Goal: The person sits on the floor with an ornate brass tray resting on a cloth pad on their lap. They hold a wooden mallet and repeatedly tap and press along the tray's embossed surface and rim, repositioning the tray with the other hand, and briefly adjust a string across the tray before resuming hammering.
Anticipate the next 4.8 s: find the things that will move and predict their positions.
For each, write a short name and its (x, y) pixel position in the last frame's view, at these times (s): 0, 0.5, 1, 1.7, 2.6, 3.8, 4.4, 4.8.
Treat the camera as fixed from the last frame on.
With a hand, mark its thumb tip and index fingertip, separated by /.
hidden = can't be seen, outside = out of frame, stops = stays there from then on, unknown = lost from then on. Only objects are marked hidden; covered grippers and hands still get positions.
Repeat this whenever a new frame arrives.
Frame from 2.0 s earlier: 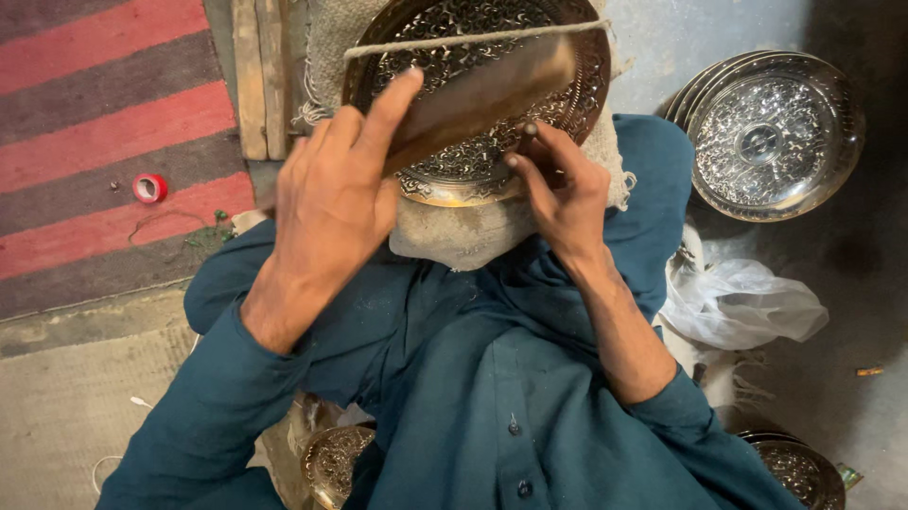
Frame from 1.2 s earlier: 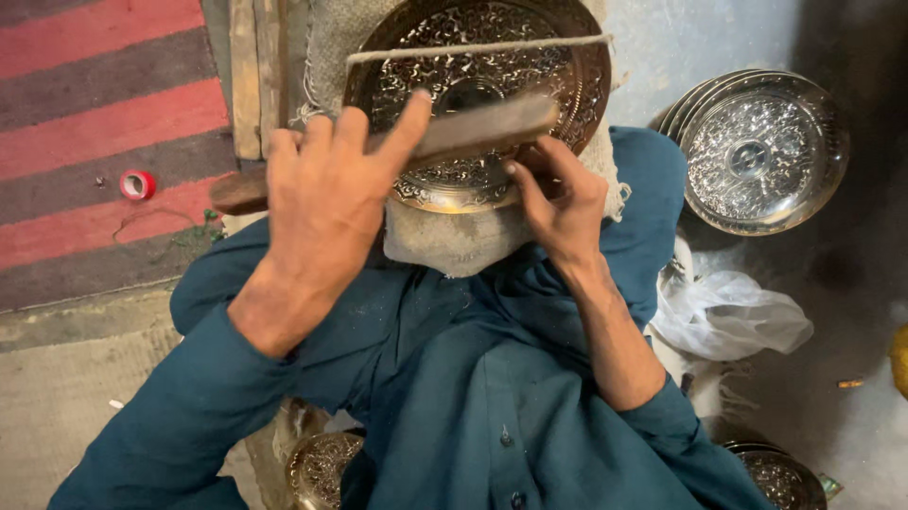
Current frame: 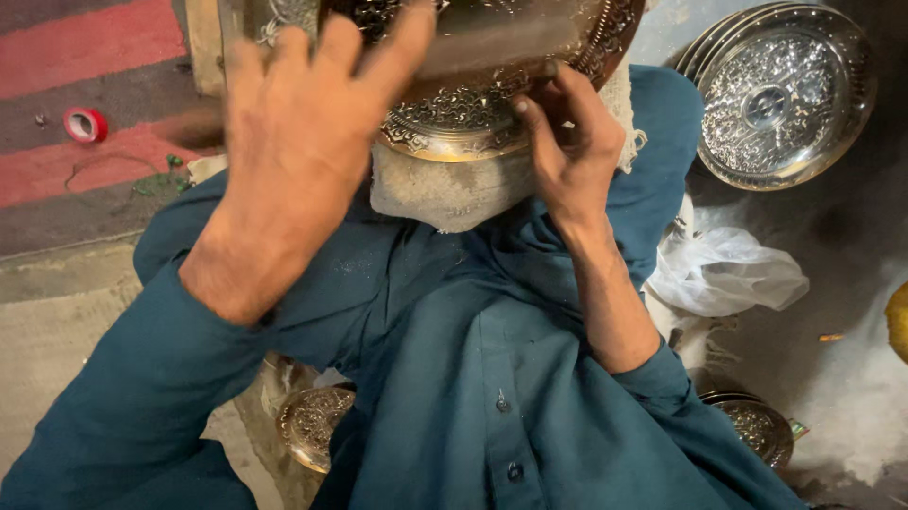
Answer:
wooden mallet stick: (383, 82) (401, 79) (398, 94) (425, 59) (381, 92) (400, 85) stops
left hand: (344, 79)/(414, 1) (369, 141)/(395, 25) (351, 115)/(421, 13) (384, 123)/(407, 0) (344, 95)/(407, 16) (363, 109)/(416, 9) (356, 108)/(414, 18) (348, 104)/(406, 10)

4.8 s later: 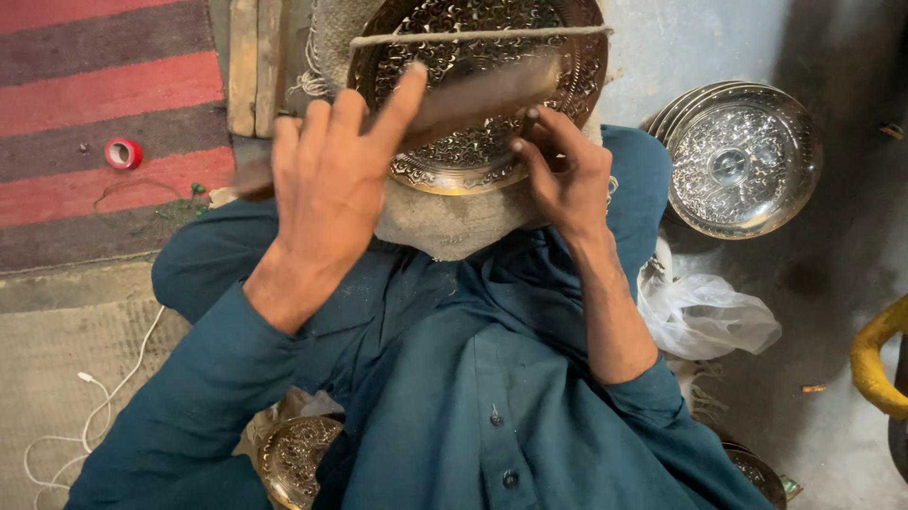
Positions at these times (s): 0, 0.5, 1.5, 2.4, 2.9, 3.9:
wooden mallet stick: (402, 127) (389, 141) (414, 116) (425, 113) (397, 139) (393, 137)
left hand: (361, 141)/(415, 68) (357, 147)/(417, 79) (390, 170)/(395, 66) (392, 170)/(403, 70) (366, 147)/(421, 78) (357, 149)/(408, 78)

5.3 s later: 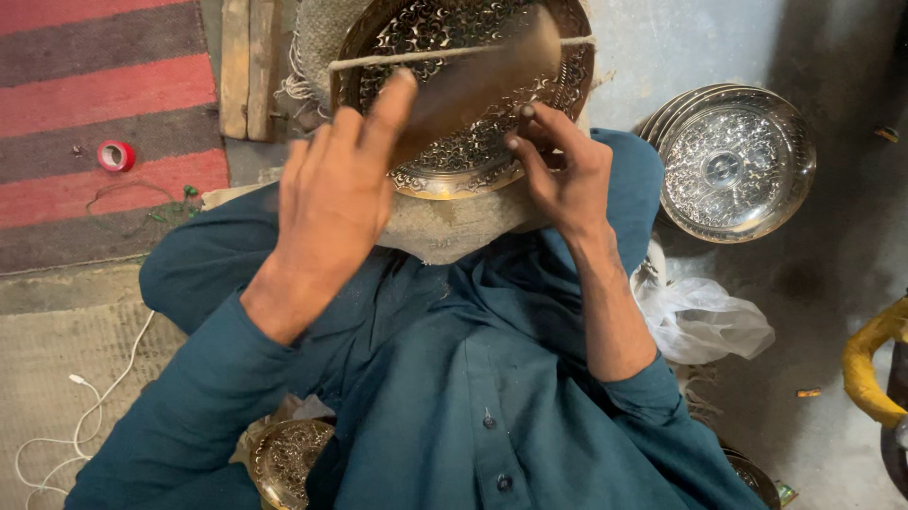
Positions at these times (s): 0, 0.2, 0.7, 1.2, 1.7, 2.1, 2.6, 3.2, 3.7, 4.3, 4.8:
wooden mallet stick: (418, 120) (417, 117) (387, 138) (383, 131) (408, 142) (406, 131) (403, 146) (419, 126) (393, 147) (395, 146) (384, 151)
left hand: (371, 162)/(399, 80) (372, 165)/(395, 73) (348, 146)/(403, 78) (351, 132)/(402, 74) (378, 196)/(391, 104) (385, 187)/(380, 85) (363, 169)/(404, 91) (381, 172)/(398, 79) (352, 162)/(404, 93) (359, 159)/(404, 92) (350, 151)/(390, 82)

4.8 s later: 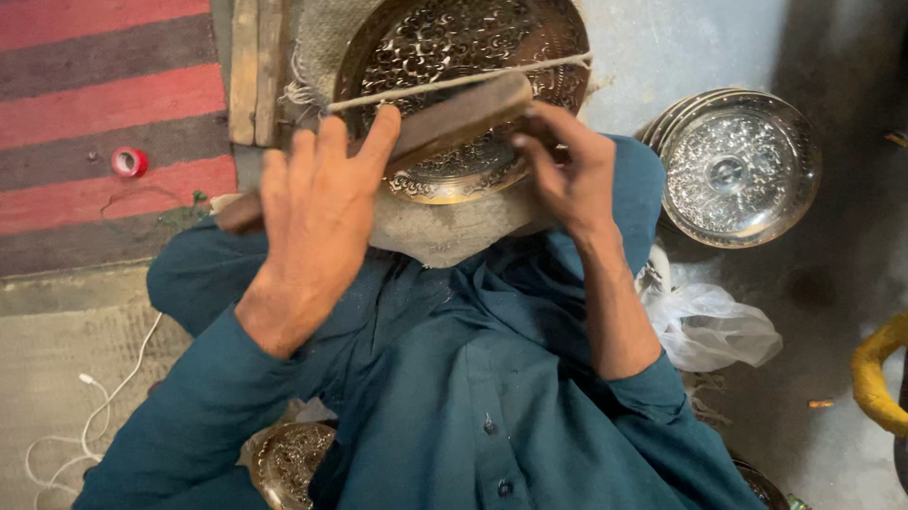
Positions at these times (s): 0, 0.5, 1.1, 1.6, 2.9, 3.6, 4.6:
wooden mallet stick: (380, 152) (372, 336) (393, 359) stops
ornate brass tray: (460, 96) (461, 91) (476, 82) (597, 54) outside hidden hidden
beige string: (458, 81) (458, 81) (469, 164) (467, 174) (467, 174) (467, 174) (482, 162)
small metal punch: hidden (657, 137) (633, 137) hidden hidden (637, 243) (554, 151)
left hand: (351, 154)/(391, 86) (359, 364)/(381, 313) (355, 90)/(339, 28) (435, 19)/outside (224, 291)/(218, 286) (298, 433)/(288, 407) unknown
right hand: (518, 129)/(525, 96) (645, 139)/(642, 135) (599, 114)/(596, 129) (747, 76)/(776, 48) outside (608, 225)/(629, 252) (549, 163)/(550, 140)

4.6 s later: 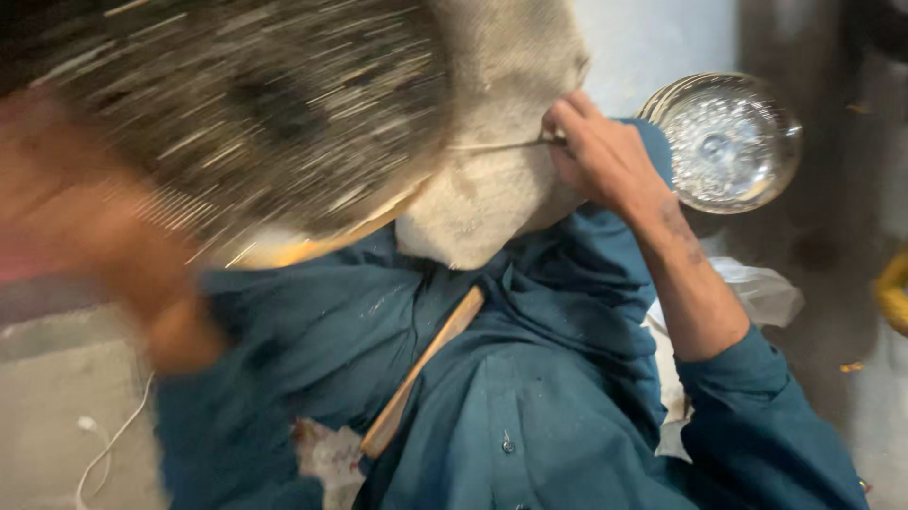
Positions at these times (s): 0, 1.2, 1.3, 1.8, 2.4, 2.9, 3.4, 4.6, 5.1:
wooden mallet stick: (423, 368) (423, 368) (423, 368) (423, 368) (423, 368) (423, 368) (423, 368) (421, 342) (402, 350)
beige string: (490, 146) outside outside (465, 12) outside outside outside outside outside
small metal punch: (553, 136) hidden hidden (601, 0) hidden hidden hidden (529, 125) (509, 132)
right hand: (549, 149)/(548, 127) outside outside outside outside outside outside (511, 146)/(519, 126) (496, 148)/(503, 132)

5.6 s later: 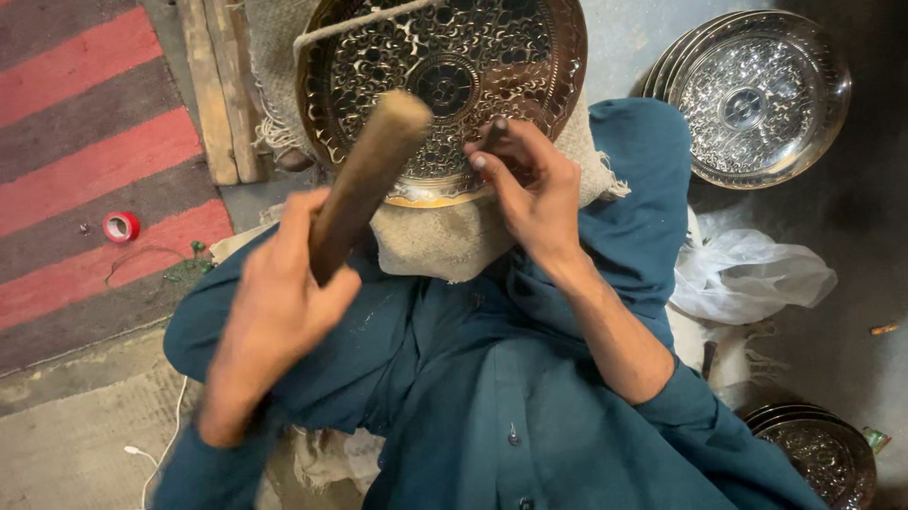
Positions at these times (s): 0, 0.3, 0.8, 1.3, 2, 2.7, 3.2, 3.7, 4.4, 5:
wooden mallet stick: (340, 220) (353, 141) (330, 147) (330, 138) (340, 132) (368, 114) (337, 141) (345, 140) (348, 135) (371, 120)
left hand: (348, 268)/(327, 200) (330, 184)/(353, 91) (336, 173)/(382, 71) (330, 142)/(383, 66) (338, 155)/(375, 62) (340, 168)/(369, 51) (331, 164)/(374, 67) (332, 167)/(371, 68) (340, 161)/(378, 71) (334, 150)/(376, 59)
right hand: (478, 156)/(487, 129) (478, 157)/(490, 122) (477, 160)/(487, 118) (480, 156)/(485, 131) (481, 157)/(489, 121) stops

